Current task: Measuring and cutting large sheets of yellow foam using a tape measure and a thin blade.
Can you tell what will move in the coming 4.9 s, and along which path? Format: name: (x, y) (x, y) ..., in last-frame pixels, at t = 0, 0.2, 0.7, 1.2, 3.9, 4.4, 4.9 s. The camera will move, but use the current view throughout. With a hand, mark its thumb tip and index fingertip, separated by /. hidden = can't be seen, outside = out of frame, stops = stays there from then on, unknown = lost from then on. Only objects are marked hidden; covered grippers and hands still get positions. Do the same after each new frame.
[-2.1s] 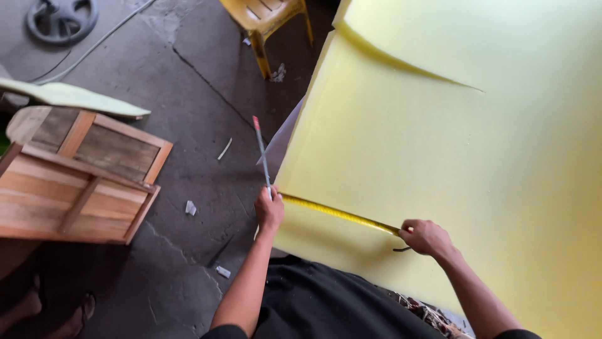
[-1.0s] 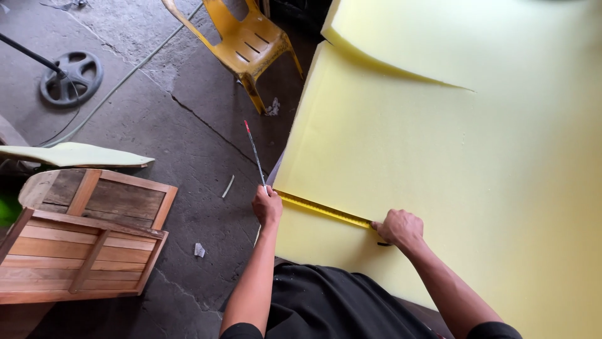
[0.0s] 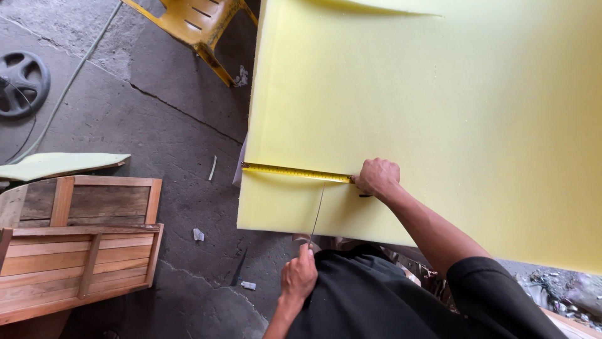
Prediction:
thin blade with red tip: (317, 215) (324, 214) (327, 213) (328, 211) (288, 208) (314, 131) (345, 67)
left hand: (310, 252)/(311, 250) (321, 252)/(321, 247) (327, 252)/(327, 249) (332, 249)/(327, 246) (274, 249)/(279, 234) (308, 190)/(304, 168) (338, 115)/(338, 90)

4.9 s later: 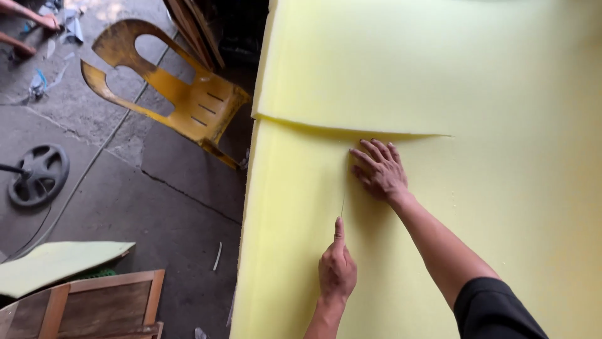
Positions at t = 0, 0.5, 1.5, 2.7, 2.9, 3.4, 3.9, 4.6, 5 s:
thin blade with red tip: (343, 193) (348, 179) (348, 172) (347, 175) (346, 177) (347, 202) (347, 276) (344, 285) (344, 328)
left hand: (339, 249)/(337, 220) (343, 236)/(340, 207) (342, 227)/(342, 199) (350, 233)/(344, 203) (347, 234)/(341, 205) (349, 268)/(343, 230) outside/(346, 321) (348, 335)/(346, 329) outside
right hand: (355, 168)/(352, 149) (354, 170)/(353, 146) (353, 174)/(341, 153) (353, 176)/(337, 150) (354, 175)/(338, 150) (361, 175)/(334, 145) (352, 190)/(339, 162) (336, 237)/(331, 204) (333, 239)/(333, 203)

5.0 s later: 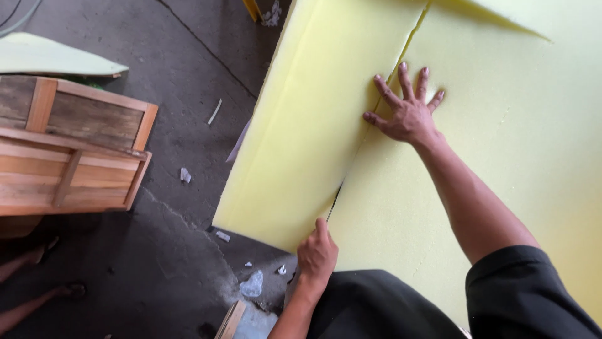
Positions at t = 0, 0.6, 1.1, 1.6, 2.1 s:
thin blade with red tip: (336, 199) (344, 175) (331, 203) (315, 231) (171, 259)
left hand: (326, 232)/(326, 227) (328, 207)/(332, 204) (321, 234)/(321, 231) (306, 261)/(303, 256) (221, 261)/(213, 270)
right hand: (364, 113)/(377, 77) (344, 155)/(357, 123) (340, 153)/(354, 124) (334, 152)/(350, 119) (319, 155)/(363, 102)

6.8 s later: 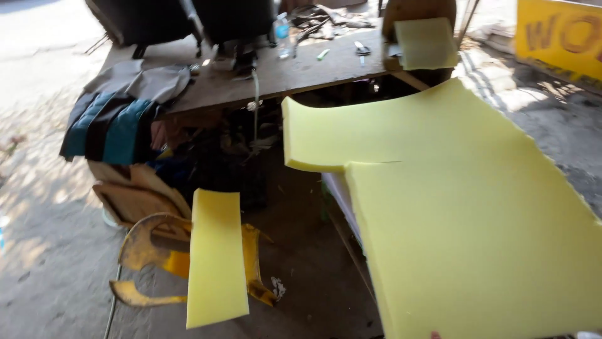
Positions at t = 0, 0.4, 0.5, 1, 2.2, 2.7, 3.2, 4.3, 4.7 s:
thin blade with red tip: hidden hidden hidden (312, 323) (408, 182) (408, 182) (407, 178) (412, 187) (413, 199)
large yellow foam sheet: hidden (464, 209) (461, 206) (457, 191) (445, 171) stops

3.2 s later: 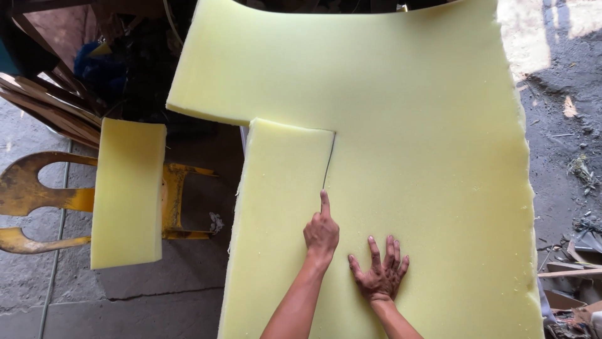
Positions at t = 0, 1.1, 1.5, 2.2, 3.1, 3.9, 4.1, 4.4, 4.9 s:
thin blade with red tip: (329, 162) (330, 177) (327, 193) (328, 190) (321, 245) (318, 293) (321, 274) (319, 331) (321, 300)
left hand: (322, 219)/(320, 193) (328, 229)/(327, 201) (327, 242)/(326, 213) (328, 243)/(326, 212) (318, 294)/(319, 265) outside/(320, 309) (320, 324)/(321, 293) outside outside/(322, 318)
right hand: (351, 259)/(371, 239) (351, 258)/(371, 239) (351, 258)/(371, 238) (350, 259)/(371, 238) (346, 259)/(367, 236) (344, 258)/(368, 236) (345, 258)/(369, 236) (344, 261)/(368, 236) (322, 287)/(313, 269)

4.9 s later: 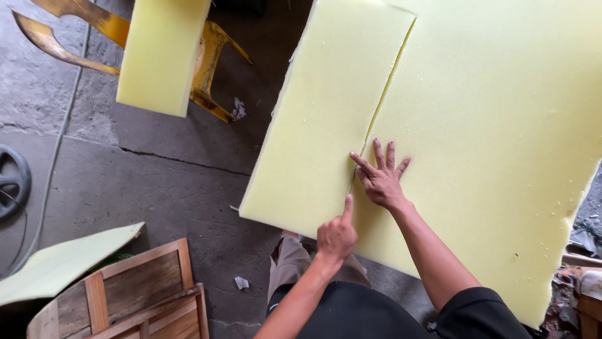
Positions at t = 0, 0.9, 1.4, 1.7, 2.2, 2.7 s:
thin blade with red tip: (353, 181) (347, 191) (341, 202) (338, 207) (269, 199) (212, 193)
rectangular yellow foam strip: hidden (327, 116) (327, 116) (327, 116) (327, 116) (326, 151)
left hand: (345, 219)/(348, 195) (337, 238)/(344, 212) (328, 248)/(336, 222) (325, 249)/(333, 225) unknown
right hand: (357, 170)/(352, 153) (352, 170)/(350, 153) (349, 168)/(351, 149) (348, 169)/(359, 140) (359, 168)/(358, 149) (365, 197)/(363, 175)

